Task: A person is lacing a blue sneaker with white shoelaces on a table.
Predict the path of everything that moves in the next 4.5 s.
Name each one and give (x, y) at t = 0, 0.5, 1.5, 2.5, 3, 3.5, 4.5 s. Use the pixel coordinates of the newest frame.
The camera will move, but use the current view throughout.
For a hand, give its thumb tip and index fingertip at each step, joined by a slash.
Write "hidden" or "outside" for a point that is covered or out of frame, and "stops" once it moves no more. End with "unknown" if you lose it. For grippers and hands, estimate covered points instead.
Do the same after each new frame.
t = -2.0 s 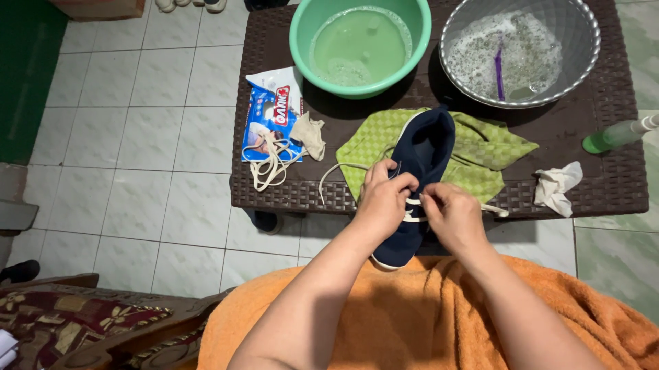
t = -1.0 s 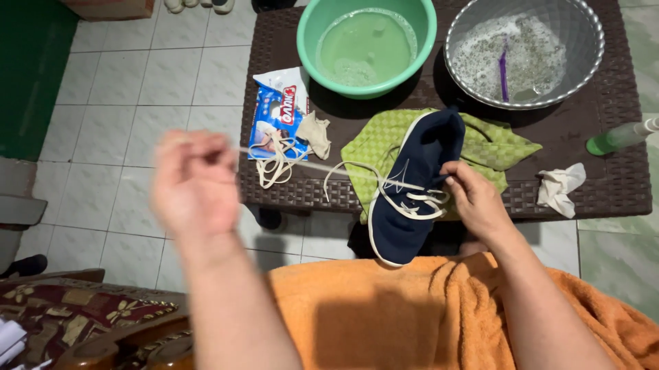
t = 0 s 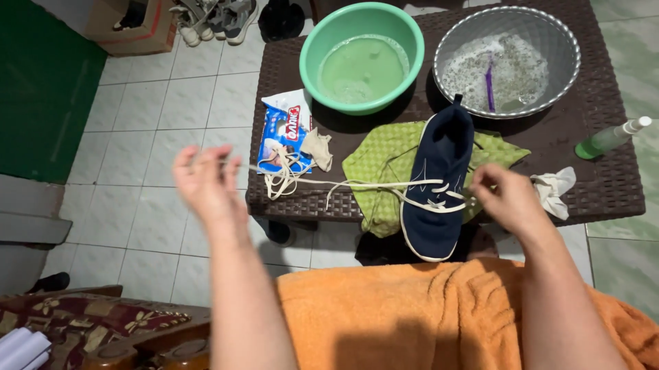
white shoelace: (381, 185) (412, 186) (395, 177) (387, 178) (390, 179) (396, 174) (406, 195)
left hand: (214, 153)/(193, 150) (422, 219)/(426, 198) (342, 149)/(342, 147) (418, 219)/(400, 183) (418, 222)/(403, 185) (415, 221)/(397, 174) (410, 174)/(413, 177)
right hand: (477, 188)/(476, 187) (453, 199)/(444, 190) (450, 185)/(448, 179) (432, 190)/(434, 187) (434, 184)/(431, 173) (430, 158)/(430, 159) (507, 94)/(517, 62)

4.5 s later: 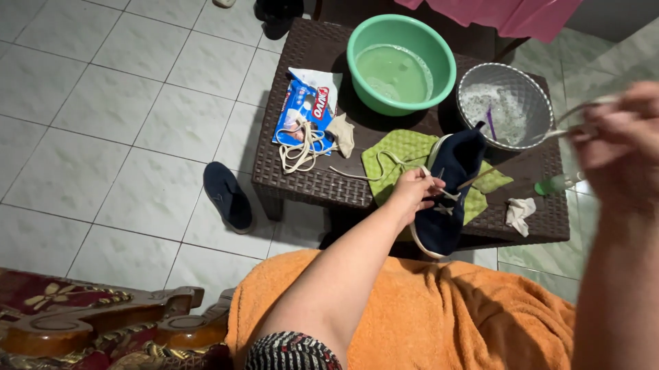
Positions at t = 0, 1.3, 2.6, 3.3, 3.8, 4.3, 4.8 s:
white shoelace: (448, 191) (454, 195) (440, 210) (448, 209) (447, 208) (446, 210) (443, 213)
left hand: (431, 178)/(436, 180) (426, 155)/(427, 142) (425, 198)/(430, 190) (443, 198)/(437, 205) (443, 200)/(435, 207) (442, 201)/(438, 204) (456, 201)/(454, 179)
right hand: (604, 119)/(625, 98) (466, 194)/(472, 186) (457, 194)/(455, 184) (454, 196)/(454, 185) (452, 197)/(451, 187) (459, 199)/(453, 188) (453, 202)/(451, 198)

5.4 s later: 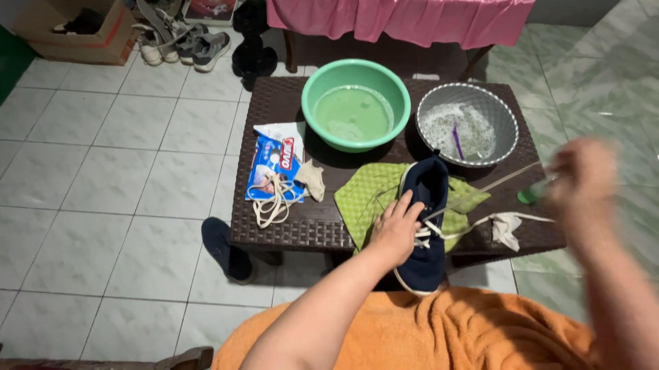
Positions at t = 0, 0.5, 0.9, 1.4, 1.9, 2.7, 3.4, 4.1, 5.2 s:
navy blue sneaker: (424, 224) (421, 224) (420, 224) (423, 219) (429, 217) (432, 210) (426, 224) (430, 211) (434, 212)
white shoelace: (438, 221) (434, 224) (431, 226) (427, 229) (425, 228) (430, 223) (427, 223) (440, 220) (446, 217)
left hand: (416, 224)/(423, 207) (403, 219)/(419, 204) (413, 227)/(407, 211) (415, 230)/(411, 227) (414, 224)/(411, 222) (418, 208)/(422, 205) (421, 271)/(388, 229) (427, 233)/(431, 217) (429, 237)/(435, 206)

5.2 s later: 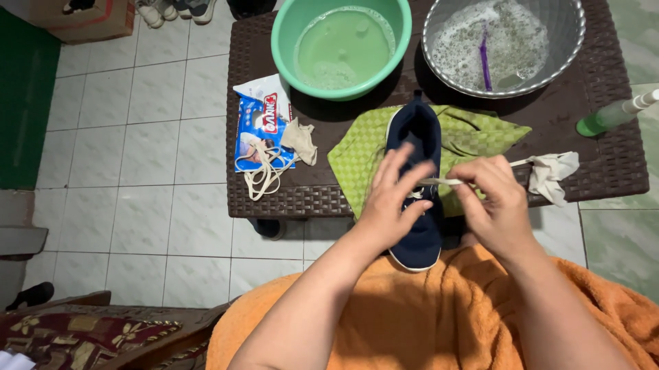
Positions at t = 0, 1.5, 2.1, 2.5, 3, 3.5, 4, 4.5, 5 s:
navy blue sneaker: (415, 183) (305, 283) (305, 283) (305, 283) (305, 283) (305, 283) (305, 283) (361, 212) (393, 191)
white shoelace: (441, 182) (478, 195) (419, 153) (336, 149) (376, 178) (357, 168) (390, 182) (403, 185) (404, 196)
left hand: (427, 204)/(432, 167) (403, 172)/(409, 171) (389, 157)/(394, 149) (384, 172)/(394, 176) (345, 159)/(355, 151) (369, 195)/(378, 194) (383, 189)/(404, 160) (406, 190)/(378, 137) (404, 199)/(400, 186)

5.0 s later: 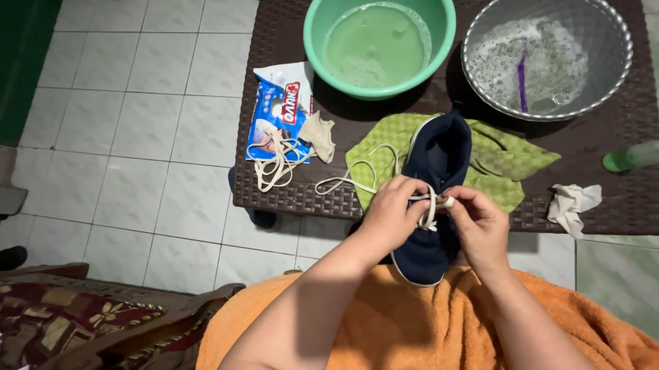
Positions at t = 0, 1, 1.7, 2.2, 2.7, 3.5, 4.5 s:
left hand: (428, 206)/(425, 192) (399, 190)/(398, 195) (398, 187)/(395, 192) (411, 191)/(405, 198) (412, 196)/(425, 185) (419, 199)/(441, 182) (427, 191)/(429, 189)

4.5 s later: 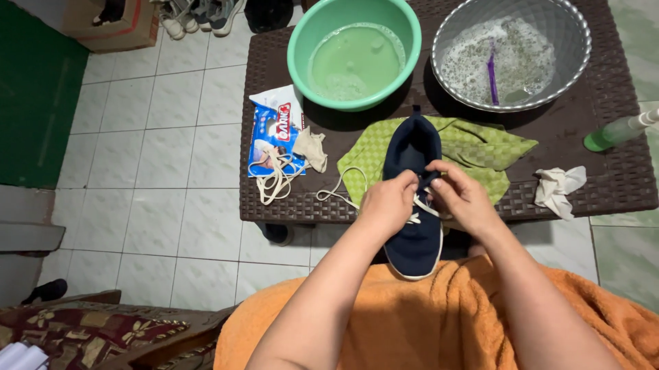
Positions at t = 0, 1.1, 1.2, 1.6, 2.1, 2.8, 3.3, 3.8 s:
navy blue sneaker: (414, 193) (426, 186) (427, 185) (423, 178) (426, 178) (423, 178) (422, 179) (424, 185)
white shoelace: (420, 205) (426, 232) (420, 220) (413, 176) (423, 186) (420, 189) (421, 188) (413, 192)
left hand: (414, 186)/(418, 184) outside (58, 251)/(90, 255) (330, 154)/(317, 150) (423, 174)/(435, 163) (428, 171)/(429, 170) (433, 170)/(428, 171) (423, 160)/(416, 165)
right hand: (434, 181)/(426, 165) (444, 175)/(443, 171) (451, 175)/(448, 163) (435, 178)/(439, 176) (430, 179)/(435, 177) (428, 183)/(433, 179) (430, 183)/(432, 181) (434, 185)/(439, 166)

